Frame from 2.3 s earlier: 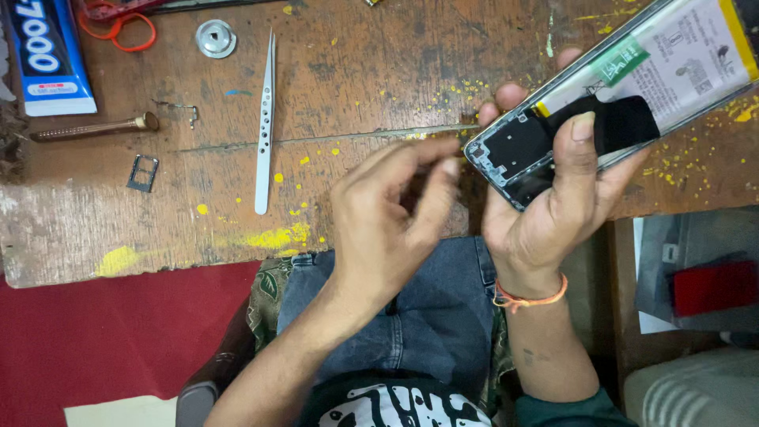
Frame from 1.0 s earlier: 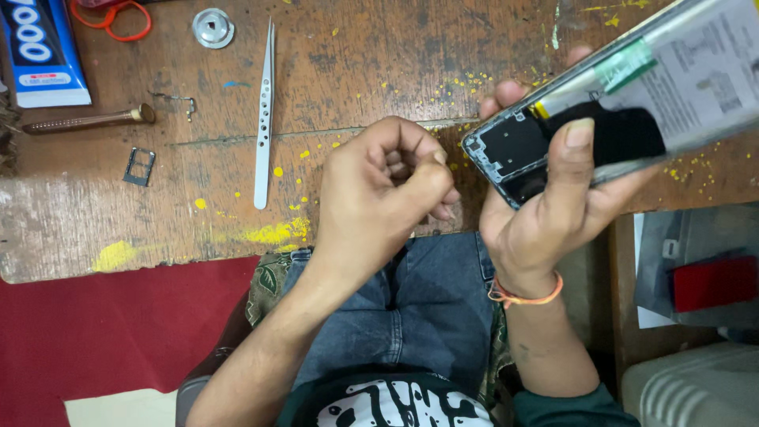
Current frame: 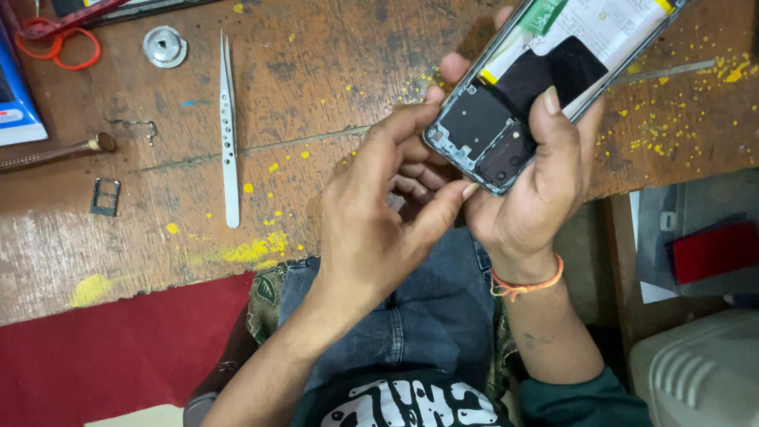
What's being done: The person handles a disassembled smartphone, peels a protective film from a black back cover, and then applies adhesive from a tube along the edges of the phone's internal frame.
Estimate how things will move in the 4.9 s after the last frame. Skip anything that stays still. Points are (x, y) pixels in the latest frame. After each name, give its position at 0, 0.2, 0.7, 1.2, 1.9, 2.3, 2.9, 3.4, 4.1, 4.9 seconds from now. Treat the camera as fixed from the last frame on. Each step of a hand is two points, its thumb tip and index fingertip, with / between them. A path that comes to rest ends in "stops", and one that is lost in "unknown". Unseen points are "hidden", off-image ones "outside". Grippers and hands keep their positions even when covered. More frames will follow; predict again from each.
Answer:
disassembled smartphone with exposed battery: (560, 57) (562, 60) (585, 76) (616, 118) (593, 91) (569, 79) (544, 80) (543, 75) (529, 69) (512, 58)
left hand: (466, 184)/(428, 111) (464, 188)/(425, 110) (463, 184)/(413, 110) (452, 189)/(453, 184) (435, 195)/(433, 182) (453, 208)/(454, 168) (452, 229)/(459, 192) (453, 209)/(461, 170) (440, 210)/(450, 174) (440, 213)/(450, 171)
right hand: (551, 102)/(560, 31) (550, 109)/(576, 30) (555, 123)/(601, 64) (563, 154)/(616, 96) (568, 140)/(600, 88) (553, 113)/(568, 67) (533, 104)/(547, 38) (527, 119)/(542, 55) (514, 101)/(529, 34) (503, 93)/(511, 31)

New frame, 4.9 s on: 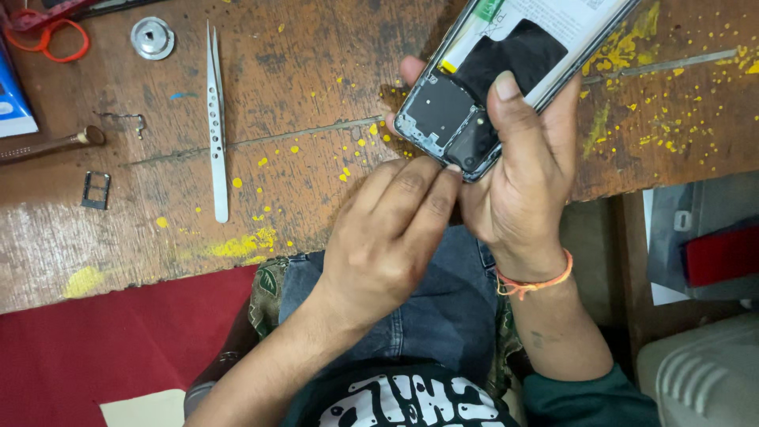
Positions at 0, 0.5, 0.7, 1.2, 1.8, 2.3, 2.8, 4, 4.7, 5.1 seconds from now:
disassembled smartphone with exposed battery: (522, 45) (500, 43) (500, 46) (503, 44) (486, 60) (552, 49) (653, 56) (613, 52) (582, 60) outside
left hand: (443, 209)/(453, 166) (445, 210)/(452, 176) (430, 211)/(443, 171) (432, 215)/(443, 178) (429, 211)/(440, 179) (415, 188)/(411, 161) (454, 160)/(456, 146) (430, 144)/(432, 130) (429, 139)/(416, 137) (408, 111)/(413, 106)
right hand: (511, 82)/(521, 16) (494, 86)/(499, 21) (490, 80)/(492, 21) (494, 80)/(496, 24) (464, 114)/(505, 29) (523, 94)/(542, 22) (577, 106)/(677, 30) (550, 100)/(608, 29) (492, 106)/(528, 14) (543, 60)/outside

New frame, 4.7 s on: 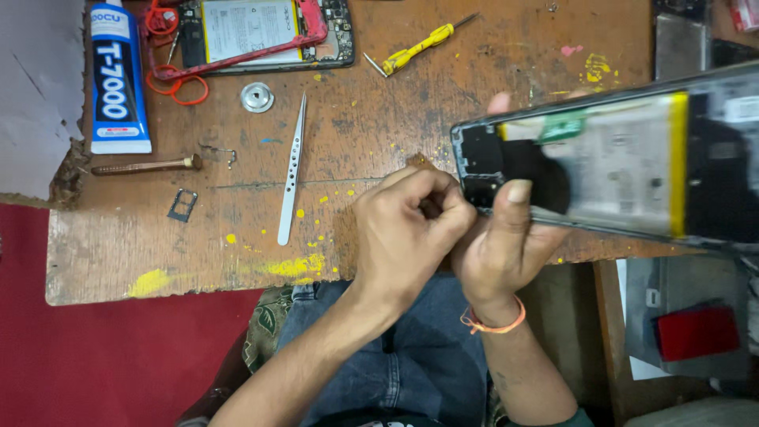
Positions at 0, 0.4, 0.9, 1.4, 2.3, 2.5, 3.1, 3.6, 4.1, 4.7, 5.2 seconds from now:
disassembled smartphone with exposed battery: (581, 164) (591, 125) (569, 113) (479, 141) (483, 149) (481, 149) (469, 158) (450, 163) stops
left hand: (462, 203)/(451, 199) (448, 180)/(451, 177) (453, 171)/(451, 172) (361, 144)/(373, 120) (386, 188)/(375, 160) (381, 185)/(375, 160) (369, 228)/(352, 122) (383, 238)/(370, 139) (392, 242)/(368, 141) (383, 250)/(370, 139) (382, 249)/(370, 144)
right hand: (519, 184)/(544, 130) (554, 160)/(590, 102) (560, 149)/(548, 90) (493, 160)/(487, 127) (485, 169)/(470, 143) (481, 174)/(473, 136) (483, 171)/(458, 154) (461, 178)/(441, 159) (461, 181)/(441, 161) (463, 183)/(445, 154) (463, 183)/(445, 160)

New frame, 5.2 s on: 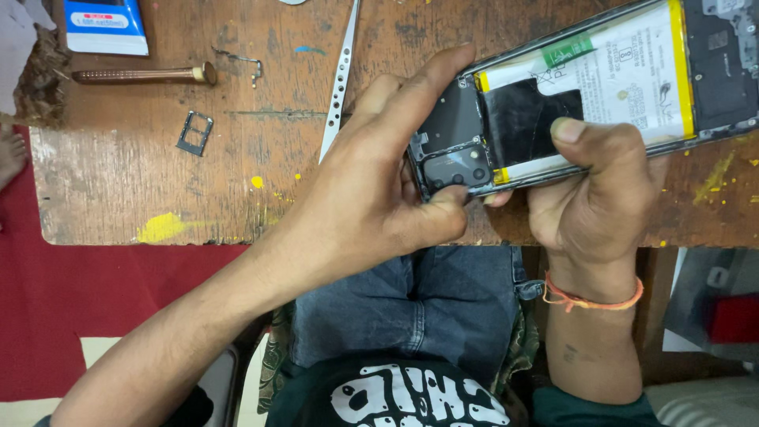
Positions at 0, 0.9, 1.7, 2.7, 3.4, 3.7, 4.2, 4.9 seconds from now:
disassembled smartphone with exposed battery: (579, 95) (582, 97) (581, 86) (623, 71) (628, 77) (624, 72) (641, 66) (629, 75)
left hand: (447, 205)/(454, 53) (461, 200)/(473, 49) (461, 185)/(494, 46) (497, 174)/(496, 21) (496, 193)/(491, 140) (496, 173)/(470, 150) (457, 173)/(467, 141) (520, 164)/(475, 50)
right hand: (577, 128)/(555, 90) (569, 132)/(573, 89) (571, 124)/(555, 81) (630, 91)/(600, 52) (613, 108)/(598, 70) (605, 100)/(635, 50) (648, 86)/(612, 58) (650, 95)/(581, 94)

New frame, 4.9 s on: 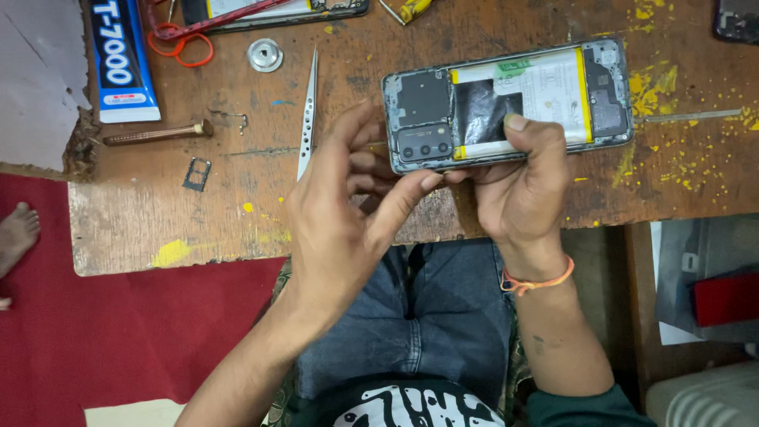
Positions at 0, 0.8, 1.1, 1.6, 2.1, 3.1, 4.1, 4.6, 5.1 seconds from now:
disassembled smartphone with exposed battery: (508, 107) (481, 126) (450, 145) (449, 125) (465, 119) (498, 122) stops
glossy black back cover: (738, 18) (738, 18) (738, 18) outside outside (500, 332) outside outside outside
left hand: (429, 181)/(374, 107) (400, 158)/(356, 72) (401, 148)/(378, 87) (419, 144)/(389, 81) (444, 123)/(406, 70) (395, 297)/(393, 257) (435, 315)/(447, 305) (405, 277)/(410, 274) (403, 279)/(406, 271)
right hand: (524, 118)/(477, 125) (587, 134)/(489, 109) (540, 296)/(515, 259) outside outside (602, 380)/(659, 283) outside outside outside

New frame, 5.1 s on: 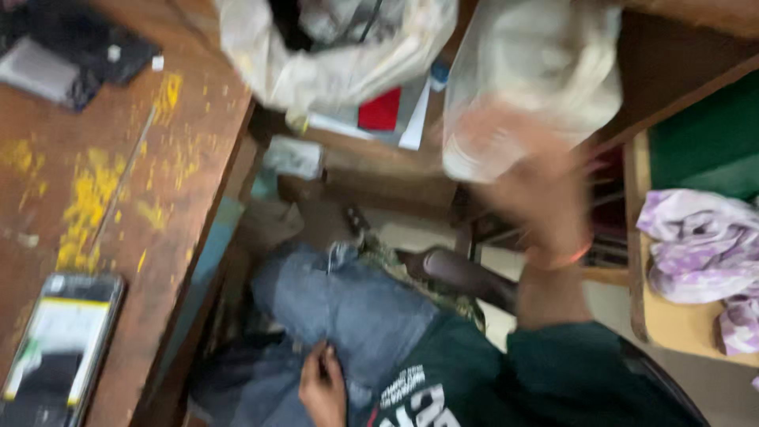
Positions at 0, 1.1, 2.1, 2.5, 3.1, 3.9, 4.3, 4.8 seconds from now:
matte dark gray back cover with camera cutout: hidden (378, 132) (351, 192) (282, 288) (302, 394) outside outside (278, 374)
left hand: (326, 352)/(321, 345) (333, 365)/(327, 358) (325, 356)/(314, 347) (269, 378)/(261, 373) outside outside outside outside
right hand: (449, 175)/(447, 164) (389, 117)/(376, 136) (361, 241)/(343, 248) (302, 329)/(306, 352) (283, 373)/(258, 361) (294, 400)/(245, 379) (283, 412)/(255, 410) (260, 346)/(219, 326)

